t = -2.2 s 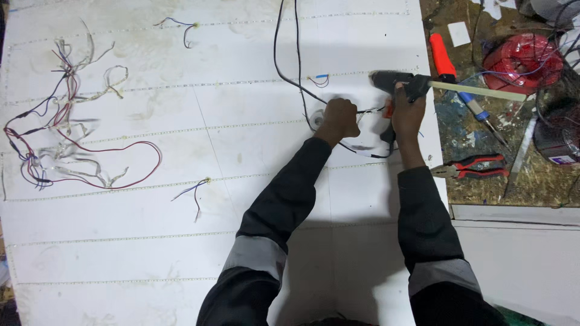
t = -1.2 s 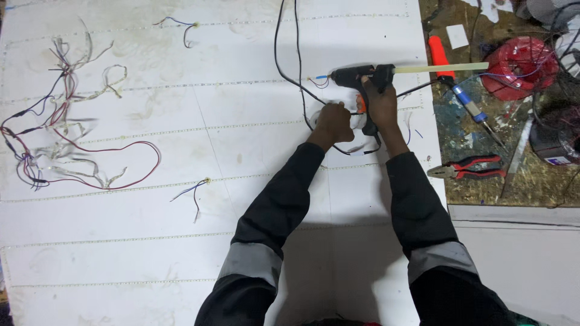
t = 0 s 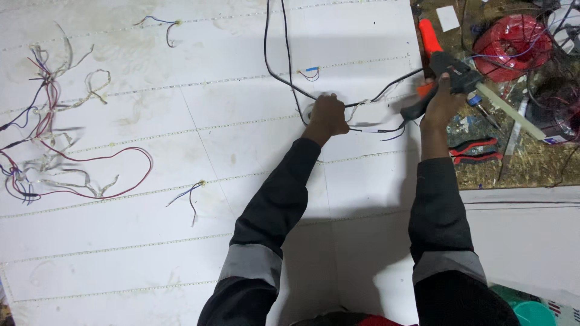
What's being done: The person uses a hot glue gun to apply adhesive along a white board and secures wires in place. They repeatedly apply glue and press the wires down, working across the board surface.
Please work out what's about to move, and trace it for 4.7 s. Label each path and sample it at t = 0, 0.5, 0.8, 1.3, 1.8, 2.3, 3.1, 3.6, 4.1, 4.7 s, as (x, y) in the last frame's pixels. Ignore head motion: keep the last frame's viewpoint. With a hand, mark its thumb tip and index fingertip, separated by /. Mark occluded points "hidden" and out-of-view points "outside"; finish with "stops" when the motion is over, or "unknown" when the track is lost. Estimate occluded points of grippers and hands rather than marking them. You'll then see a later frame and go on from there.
black hot glue gun: (450, 72) (441, 75) (440, 73) (439, 72) (462, 92) (449, 98) (456, 121) (454, 135) (430, 111) (430, 115)
short loose LED strip piece: (358, 109) (358, 109) (358, 109) (358, 109) (358, 109) (358, 109) (358, 109) (358, 109) (376, 95) (402, 76)
black soldering iron power cord: (319, 100) (320, 102) (320, 101) (321, 101) (323, 101) (342, 94) (333, 89) stops
left hand: (345, 128)/(340, 114) (345, 129)/(339, 117) (347, 126)/(338, 117) (352, 124)/(341, 121) (355, 113)/(344, 112) (368, 107)/(364, 98) (409, 118)/(415, 106) (391, 117)/(396, 109) (392, 90)/(405, 82) (392, 75)/(400, 76)
right hand: (451, 57)/(460, 67) (447, 68)/(453, 70) (448, 65)/(457, 71) (441, 58)/(441, 55) (462, 79)/(478, 91) (446, 94)/(442, 101) (441, 118)/(455, 118) (452, 143)/(446, 142) (429, 118)/(413, 130) (432, 117)/(429, 123)

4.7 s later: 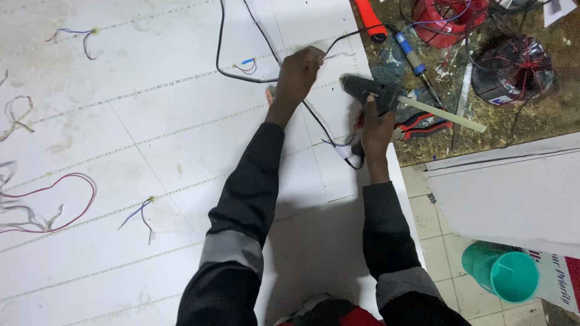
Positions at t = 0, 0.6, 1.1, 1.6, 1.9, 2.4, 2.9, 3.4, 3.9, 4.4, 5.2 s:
black hot glue gun: (372, 92) (408, 135) (474, 145) (427, 125) (378, 96) (301, 100) (304, 107) (253, 116) (243, 127) (227, 143) (129, 164)
small solder wire spool: (271, 95) (258, 99) (247, 103) (224, 144) (224, 144) (224, 144) (224, 144) (224, 144) (211, 179) (187, 233) (164, 272)
short loose LED strip piece: (333, 56) (301, 70) (301, 70) (298, 73) (310, 128) (250, 189) (263, 193) (266, 229) stops
left hand: (322, 57)/(331, 56) (283, 94)/(285, 92) (256, 108)/(242, 93) (281, 117)/(272, 101) (284, 171)/(286, 169) (221, 229)/(225, 227) (239, 245)/(241, 240) (236, 166)/(209, 151) (216, 187)/(210, 174) (173, 245)/(187, 234) (152, 280)/(166, 271)
right hand: (373, 95)/(372, 101) (397, 144)/(394, 133) (447, 154)/(443, 152) (409, 136)/(404, 136) (364, 115)/(364, 109) (291, 108)/(301, 106) (301, 108)/(304, 129) (239, 123)/(253, 113) (231, 131)/(240, 133) (216, 149)/(230, 148) (119, 173)/(134, 167)

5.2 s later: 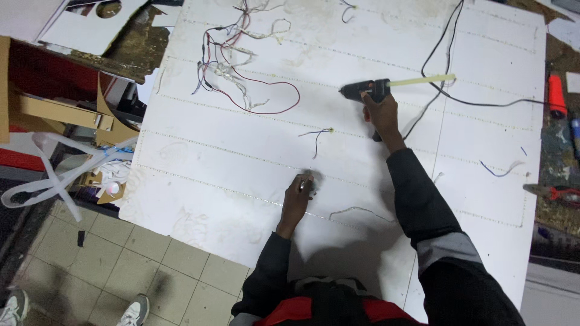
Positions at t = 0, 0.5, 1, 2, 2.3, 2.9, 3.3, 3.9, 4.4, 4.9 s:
black hot glue gun: (368, 91) (368, 92) (370, 70) (372, 57) (370, 58) (369, 60) (372, 68) (372, 77) (375, 89) (376, 96)
left hand: (313, 181)/(314, 184) (313, 185)/(311, 186) (315, 193)/(315, 196) (326, 122)/(340, 99) (326, 120)/(332, 105) (330, 123)/(335, 101) (330, 121)/(335, 105) (332, 122)/(335, 102) stops
right hand: (358, 93)/(365, 96) (356, 93)/(363, 99) (362, 67)/(362, 72) (365, 52)/(364, 56) (362, 52)/(365, 51) (360, 57)/(363, 66) (361, 66)/(365, 76) (362, 75)/(365, 97) (364, 88)/(370, 97) (367, 97)/(369, 107)

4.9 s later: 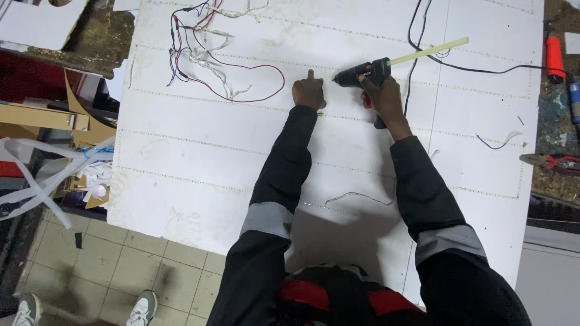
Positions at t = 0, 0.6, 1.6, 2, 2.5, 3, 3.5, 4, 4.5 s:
black hot glue gun: (365, 73) (371, 93) (417, 127) (428, 132) (404, 141) (306, 119) (277, 109) (268, 108) (275, 121)
small solder wire spool: hidden hidden (305, 283) (307, 298) (293, 290) (246, 201) (213, 83) (197, 83) hidden
bundle of red and blue wires with LED strips: (208, 47) (208, 47) (208, 47) (208, 47) (208, 47) (208, 47) (208, 47) (200, 63) (212, 66)
left hand: (322, 104)/(324, 81) (324, 105)/(326, 79) (309, 260)/(312, 274) (319, 274)/(312, 280) (301, 269)/(295, 274) (259, 198)/(253, 194) (232, 85)/(219, 76) (193, 57)/(205, 63) (231, 103)/(223, 94)
right hand: (356, 76)/(359, 86) (362, 96)/(368, 104) (413, 131)/(417, 132) (422, 129)/(425, 129) (399, 147)/(404, 140) (296, 130)/(306, 120) (270, 113)/(279, 107) (265, 114)/(273, 111) (266, 128)/(285, 129)

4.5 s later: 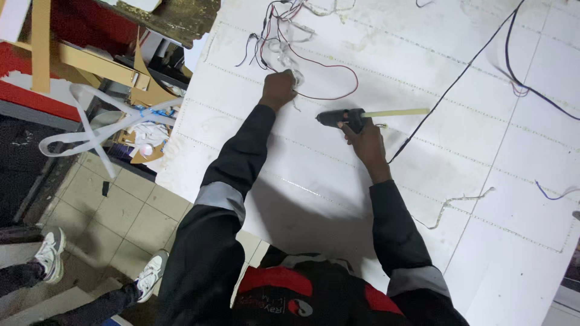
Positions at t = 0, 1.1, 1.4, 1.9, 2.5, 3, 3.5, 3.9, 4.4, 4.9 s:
black hot glue gun: (344, 120) (311, 44) (305, 41) (275, 29) (249, 14) (235, 10) outside outside (223, 10) (220, 18)
bundle of red and blue wires with LED strips: (290, 53) outside outside outside outside stops
left hand: (302, 92)/(297, 82) outside outside/(189, 15) outside (210, 49)/(207, 44) (202, 28)/(195, 30) (204, 38)/(188, 40) (196, 33)/(187, 37) (193, 33)/(190, 42) (200, 37)/(187, 42)
right hand: (335, 124)/(351, 129) (305, 42)/(314, 44) (299, 37)/(310, 43) (268, 30)/(279, 26) (240, 14)/(255, 15) (225, 9)/(238, 4) outside/(225, 1) outside (213, 16)/(226, 15) (212, 22)/(224, 22)

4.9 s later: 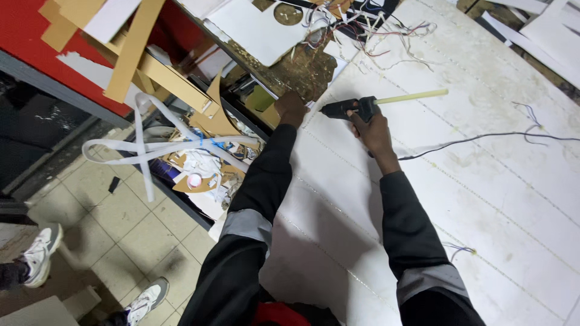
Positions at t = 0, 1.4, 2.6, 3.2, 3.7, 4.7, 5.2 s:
black hot glue gun: (353, 110) (346, 135) (381, 184) (431, 222) (423, 228) (457, 256) (469, 267)
right hand: (345, 112)/(352, 113) (340, 142)/(354, 145) (374, 181)/(382, 190) (429, 225)/(434, 224) (420, 228)/(417, 236) (453, 257)/(453, 265) (471, 274)/(463, 276)

